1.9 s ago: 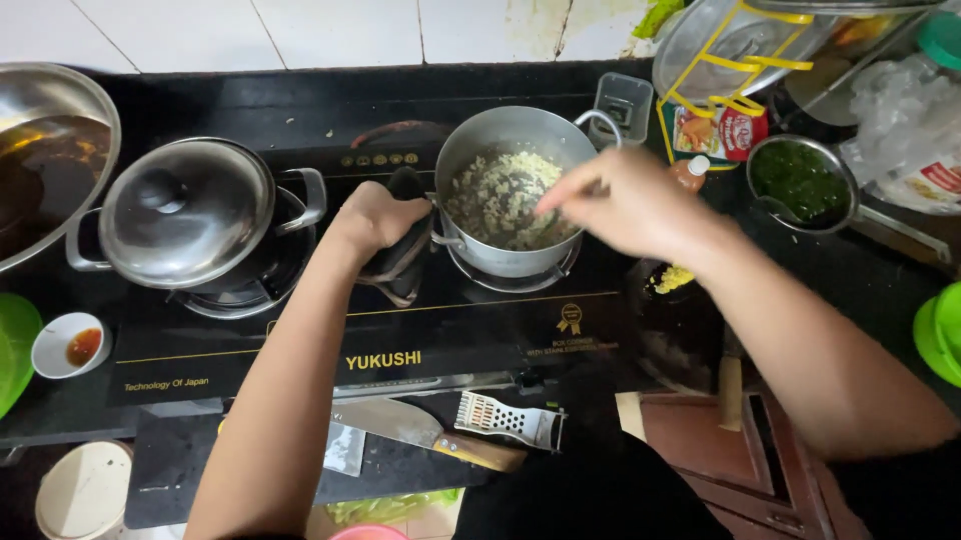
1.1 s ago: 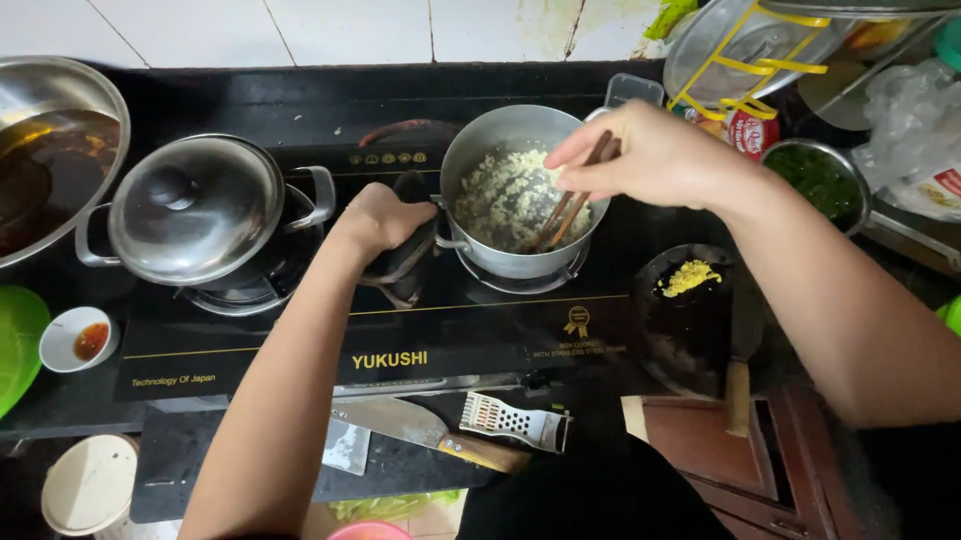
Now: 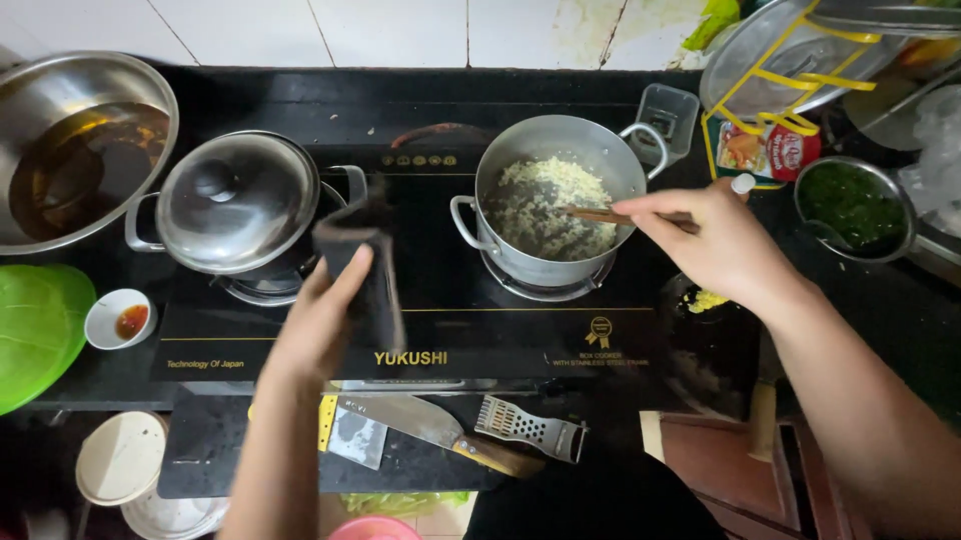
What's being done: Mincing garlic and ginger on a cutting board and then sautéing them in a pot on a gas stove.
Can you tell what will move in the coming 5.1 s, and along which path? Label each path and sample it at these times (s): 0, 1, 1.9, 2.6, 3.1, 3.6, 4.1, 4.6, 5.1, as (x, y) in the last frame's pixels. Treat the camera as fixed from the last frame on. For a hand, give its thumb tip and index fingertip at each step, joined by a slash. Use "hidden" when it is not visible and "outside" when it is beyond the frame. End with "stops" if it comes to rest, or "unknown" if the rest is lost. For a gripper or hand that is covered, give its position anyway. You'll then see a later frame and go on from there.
aluminium two-handled pot: (560, 198) (560, 198) (557, 203) (563, 197) (579, 205) (579, 202) (567, 198) (561, 202) (559, 205)
wooden chopsticks: (616, 218) (602, 247) (598, 221) (596, 156) (654, 259) (638, 281) (618, 192) (582, 237) (605, 211)
dark cloth pot holder: (365, 278) (427, 311) (459, 242) (469, 242) (486, 261) (480, 257) (470, 231) (466, 235) (462, 236)
left hand: (369, 255)/(369, 252) (352, 246)/(433, 240) (455, 199)/(443, 223) (462, 203)/(459, 219) (476, 220)/(466, 244) (474, 215)/(462, 235) (464, 193)/(459, 203) (454, 188)/(454, 205) (456, 186)/(451, 207)
right hand: (636, 217)/(613, 209) (620, 251)/(592, 237) (590, 221)/(570, 210) (624, 158)/(612, 144) (676, 248)/(652, 230) (659, 264)/(632, 244) (649, 180)/(638, 167) (600, 222)/(585, 217) (608, 218)/(592, 216)

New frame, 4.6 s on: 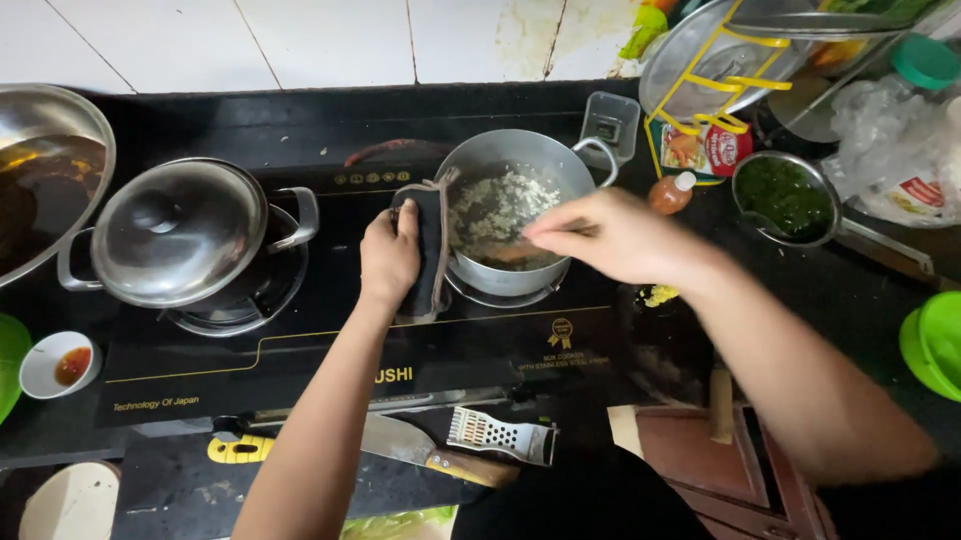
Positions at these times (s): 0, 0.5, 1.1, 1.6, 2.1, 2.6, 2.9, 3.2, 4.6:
wooden chopsticks: (533, 243) (553, 217) (546, 190) (536, 197) (541, 224) (550, 217) (551, 211) (550, 214) (530, 222)
right hand: (548, 227)/(534, 224) (555, 223)/(541, 223) (558, 190)/(545, 198) (548, 195)/(539, 203) (551, 217)/(549, 223) (562, 215)/(563, 222) (582, 228)/(594, 265) (567, 218)/(569, 229) (532, 224)/(534, 241)

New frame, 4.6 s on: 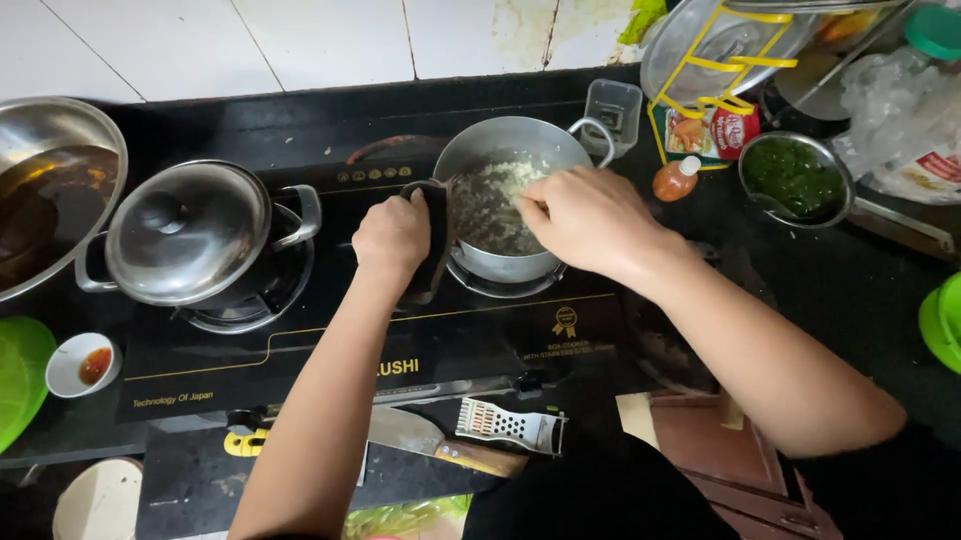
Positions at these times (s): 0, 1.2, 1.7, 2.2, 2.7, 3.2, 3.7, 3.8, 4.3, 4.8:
wooden chopsticks: (526, 204) (582, 181) (588, 167) (580, 164) (558, 178) (585, 185) (580, 204) (584, 169) (582, 209) (621, 163)
right hand: (527, 205)/(531, 223) (582, 195)/(599, 216) (599, 155)/(597, 154) (593, 163)/(590, 157) (566, 179)/(562, 173) (598, 178)/(593, 177) (590, 188)/(587, 196) (590, 177)/(590, 186) (577, 197)/(580, 208) (614, 136)/(625, 145)

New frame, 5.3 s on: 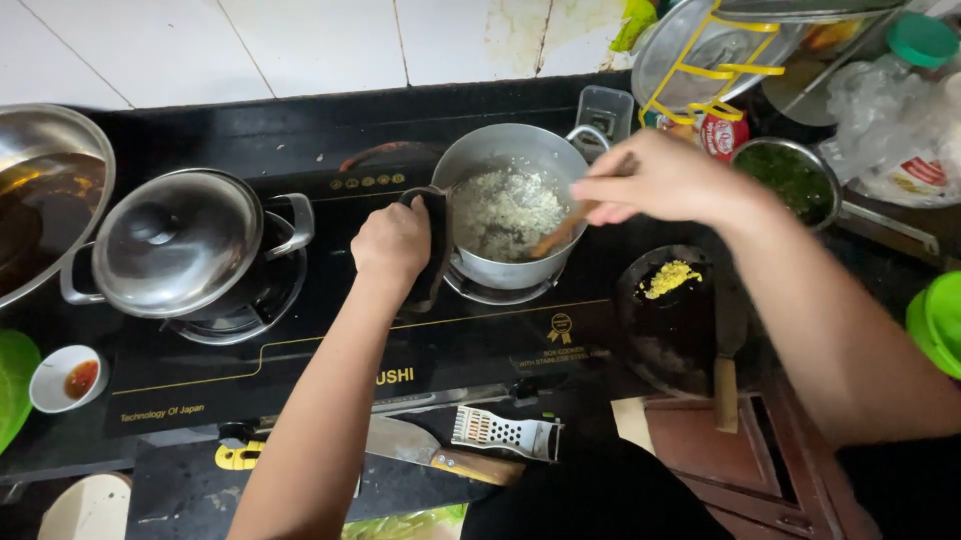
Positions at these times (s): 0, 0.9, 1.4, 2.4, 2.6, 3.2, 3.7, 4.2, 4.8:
wooden chopsticks: (583, 210) (532, 218) (498, 232) (501, 214) (508, 238) (522, 217) (529, 233) (550, 198) (569, 183)
right hand: (575, 190)/(578, 190) (533, 229)/(519, 226) (497, 229)/(492, 235) (519, 216)/(518, 223) (528, 232)/(532, 252) (548, 222)/(560, 247) (539, 228)/(540, 246) (553, 205)/(543, 200) (586, 186)/(565, 175)

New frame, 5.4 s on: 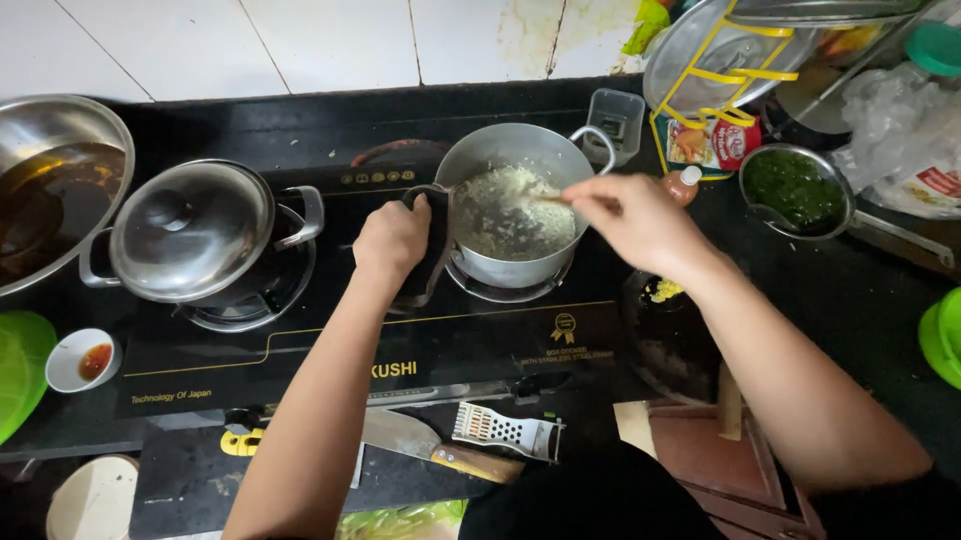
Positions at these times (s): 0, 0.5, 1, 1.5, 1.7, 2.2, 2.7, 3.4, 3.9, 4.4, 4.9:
wooden chopsticks: (563, 198) (559, 189) (544, 271) (645, 247) (625, 294) (590, 307) stops
dark cloth pot holder: (428, 247) (428, 246) (358, 297) (357, 335) stops
dark-bladed knife with wooden handle: (730, 396) (730, 396) (730, 396) (730, 396) (730, 396) (730, 396) (944, 319) outside outside outside (960, 296)
left hand: (419, 199)/(410, 225) (422, 199)/(411, 226) (356, 264)/(323, 285) (386, 315)/(343, 298) (386, 317)/(348, 296) (434, 353)/(411, 330) (739, 394)/(731, 355) (703, 317)/(657, 292) (714, 306)/(666, 278) (727, 302)/(675, 277) (732, 301)/(679, 274)
right hand: (581, 201)/(565, 189) (580, 191)/(570, 175) (586, 328)/(565, 304) (650, 349)/(645, 319) (601, 355)/(603, 327) (635, 362)/(651, 332) (774, 406)/(791, 386) (823, 374)/(816, 354) (804, 368)/(794, 347) (798, 373)/(788, 350) (779, 385)/(768, 364)

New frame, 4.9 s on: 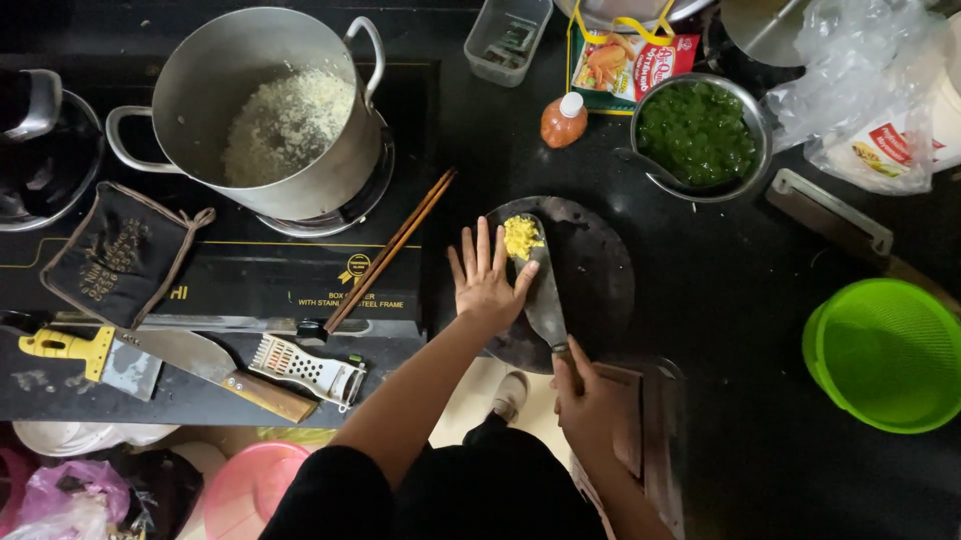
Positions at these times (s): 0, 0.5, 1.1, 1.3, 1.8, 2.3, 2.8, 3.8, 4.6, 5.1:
dark-bladed knife with wooden handle: (545, 300) (541, 308) (541, 300) (542, 303) (555, 318) (546, 332) (539, 335) (541, 340) (541, 326) (527, 334)
pile of minced yellow ginger: (521, 237) (524, 245) (523, 233) (523, 237) (539, 257) (527, 266) (520, 266) (521, 272) (526, 260) (508, 263)
left hand: (536, 264)/(498, 225) (535, 268)/(496, 230) (527, 252)/(502, 213) (528, 256)/(507, 218) (509, 291)/(479, 250) (523, 296)/(498, 256) (520, 290)/(493, 250) (523, 300)/(491, 259) (514, 282)/(486, 244) (511, 281)/(488, 244)
right hand: (561, 364)/(569, 339) (554, 371)/(562, 343) (558, 362)/(564, 335) (559, 365)/(563, 338) (577, 390)/(587, 359) (566, 401)/(572, 370) (558, 401)/(562, 391) (560, 408)/(566, 374) (560, 397)/(569, 366) (548, 403)/(555, 371)

